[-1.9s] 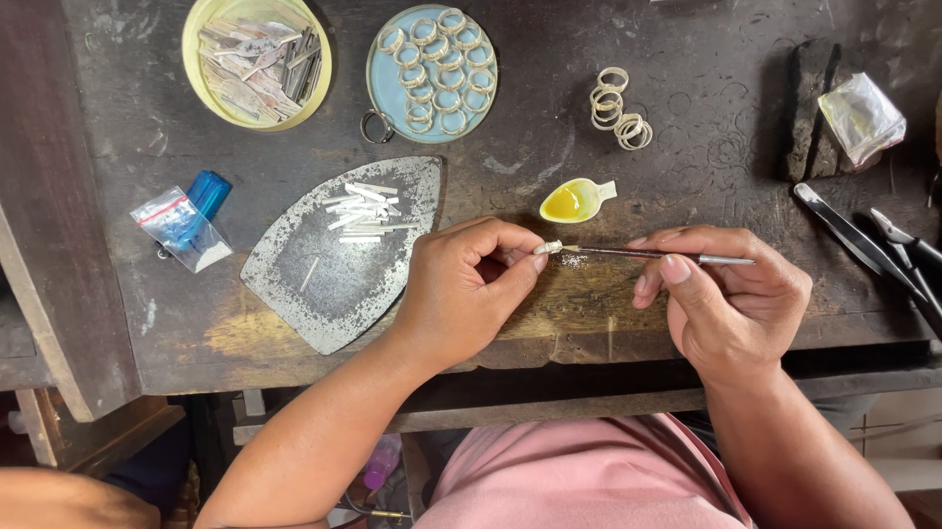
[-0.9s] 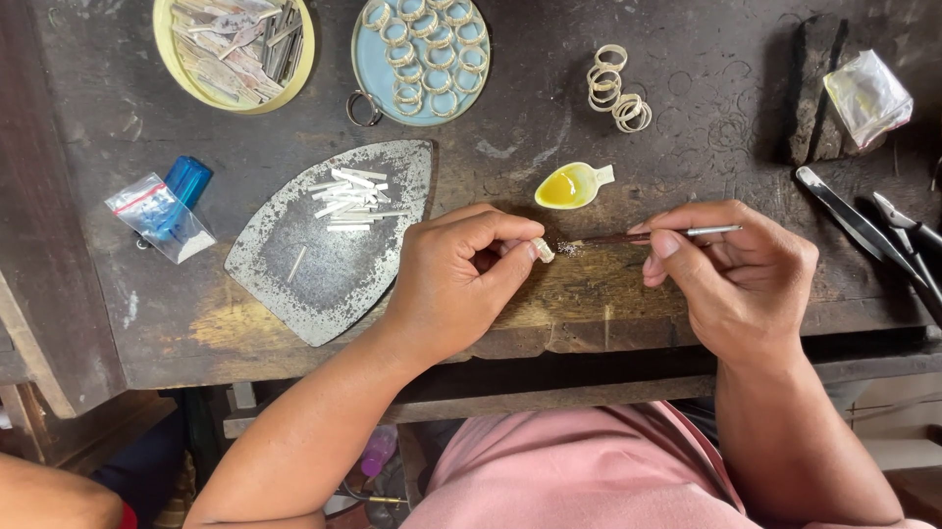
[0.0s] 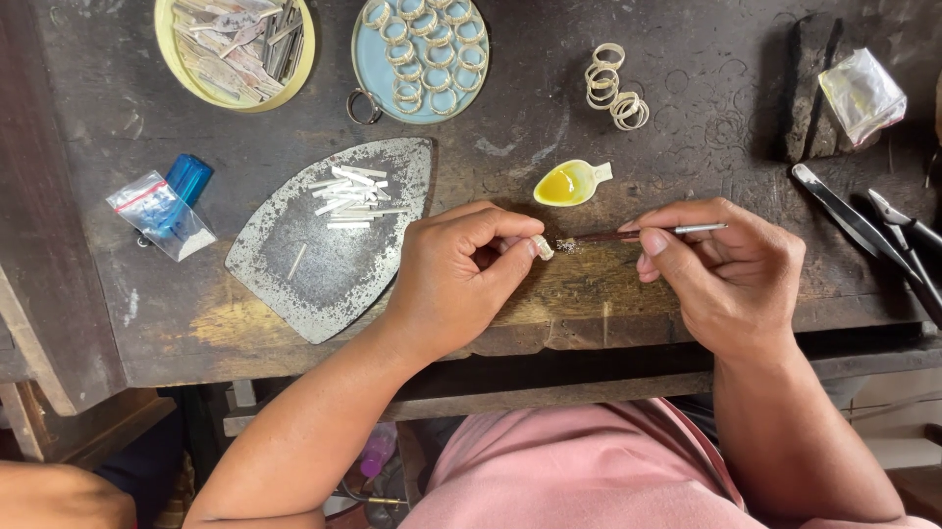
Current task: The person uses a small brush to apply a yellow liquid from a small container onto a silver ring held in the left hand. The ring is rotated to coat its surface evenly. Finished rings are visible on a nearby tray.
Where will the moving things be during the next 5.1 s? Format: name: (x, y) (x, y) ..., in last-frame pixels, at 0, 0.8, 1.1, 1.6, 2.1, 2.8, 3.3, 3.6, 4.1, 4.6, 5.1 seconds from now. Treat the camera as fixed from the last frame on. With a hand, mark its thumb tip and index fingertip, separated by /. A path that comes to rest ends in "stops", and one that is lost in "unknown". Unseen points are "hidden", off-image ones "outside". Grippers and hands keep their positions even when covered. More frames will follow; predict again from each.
right hand: (645, 230)/(644, 229) (656, 229)/(654, 225) (673, 233)/(661, 234) (656, 236)/(644, 239) (657, 245)/(649, 229) (656, 246)/(650, 230) (660, 244)/(654, 231) (657, 254)/(651, 234) (660, 254)/(653, 230) (665, 241)/(655, 237) (661, 244)/(649, 236)

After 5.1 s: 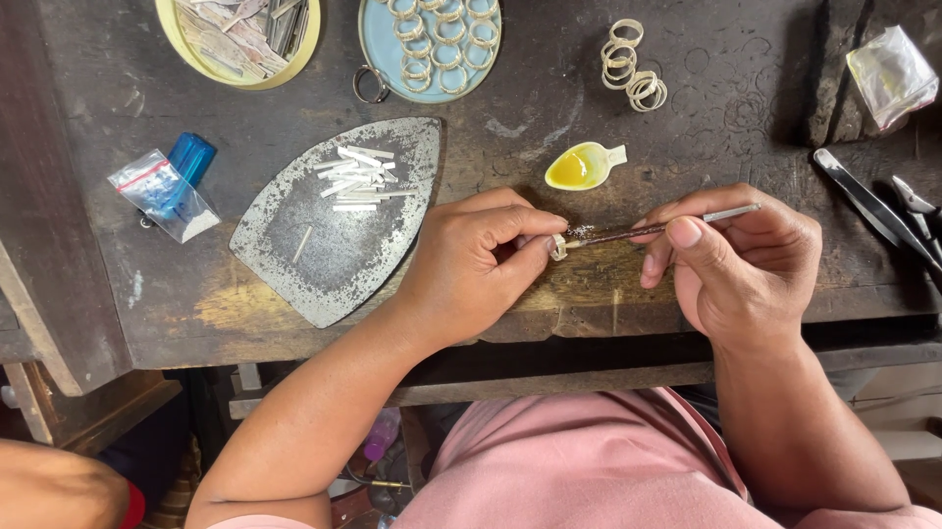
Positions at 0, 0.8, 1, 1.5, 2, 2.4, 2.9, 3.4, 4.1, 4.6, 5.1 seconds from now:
right hand: (678, 228)/(665, 221) (660, 216)/(664, 213) (653, 210)/(657, 212) (687, 220)/(676, 229) (676, 221)/(665, 219) (675, 224)/(666, 218) (672, 226)/(665, 220) (674, 224)/(665, 218) (676, 222)/(665, 217) (686, 217)/(678, 222) (656, 213)/(655, 212)

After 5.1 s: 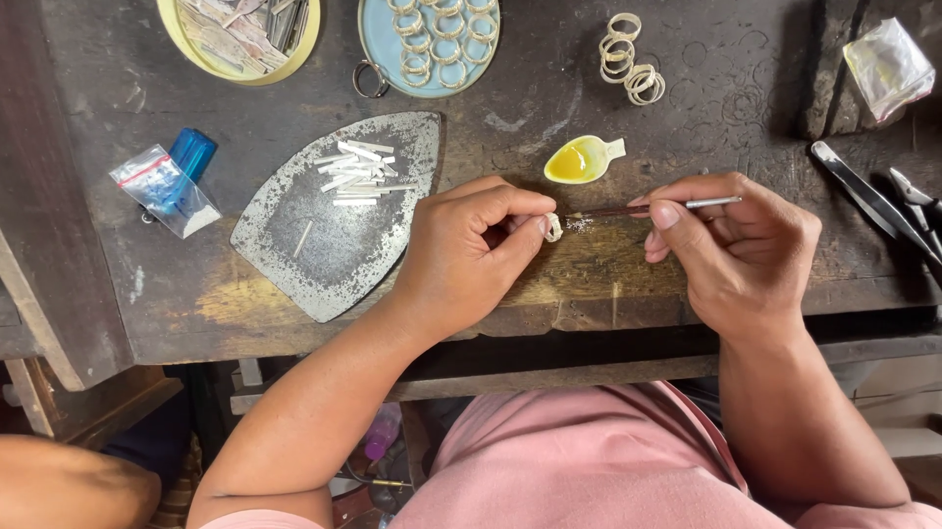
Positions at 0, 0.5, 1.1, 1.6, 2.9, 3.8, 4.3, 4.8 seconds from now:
small brown brush with a silver end: (653, 209) (657, 211) (674, 212) (660, 216) stops
right hand: (656, 203)/(654, 202) (658, 205)/(657, 207) (691, 211)/(679, 210) (669, 213)/(660, 205) (682, 213)/(668, 208) stops

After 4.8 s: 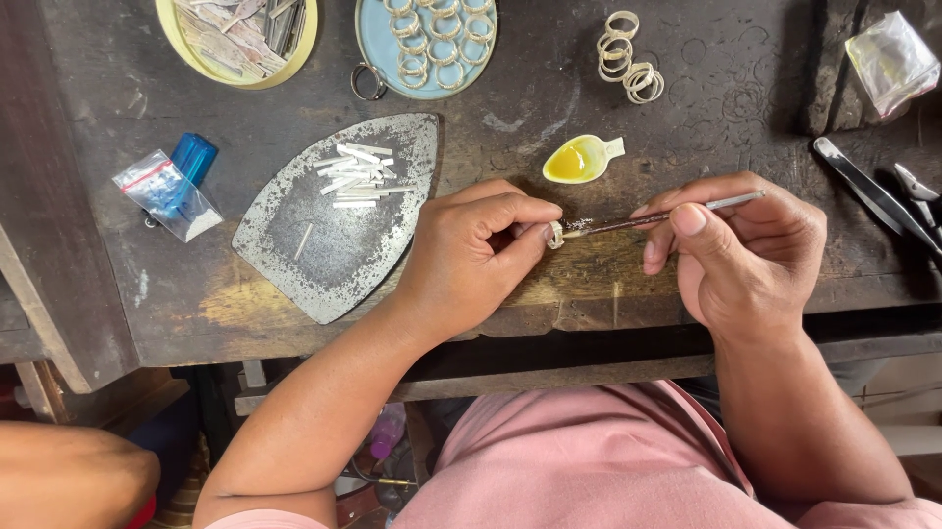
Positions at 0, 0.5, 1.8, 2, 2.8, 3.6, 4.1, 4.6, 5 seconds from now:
silver ring: (555, 235) (555, 236) (552, 242) (556, 244) (552, 246) (552, 248) stops
small brown brush with a silver end: (664, 215) (662, 214) (671, 212) (690, 207) (659, 231) (657, 231) (659, 231) stops
left hand: (547, 221)/(560, 217) (550, 224)/(562, 216) (546, 235)/(554, 232) (547, 248)/(549, 247) (542, 254)/(540, 253) (541, 254)/(541, 260) (536, 254)/(540, 264) (544, 251)/(543, 257) (543, 258)/(544, 256)
right hand: (682, 215)/(668, 208) (677, 214)/(666, 207) (703, 202)/(688, 208) (726, 194)/(706, 206) (686, 228)/(667, 223) (669, 231)/(657, 225) (674, 232)/(659, 223) (679, 232)/(662, 225) (687, 236)/(666, 233)

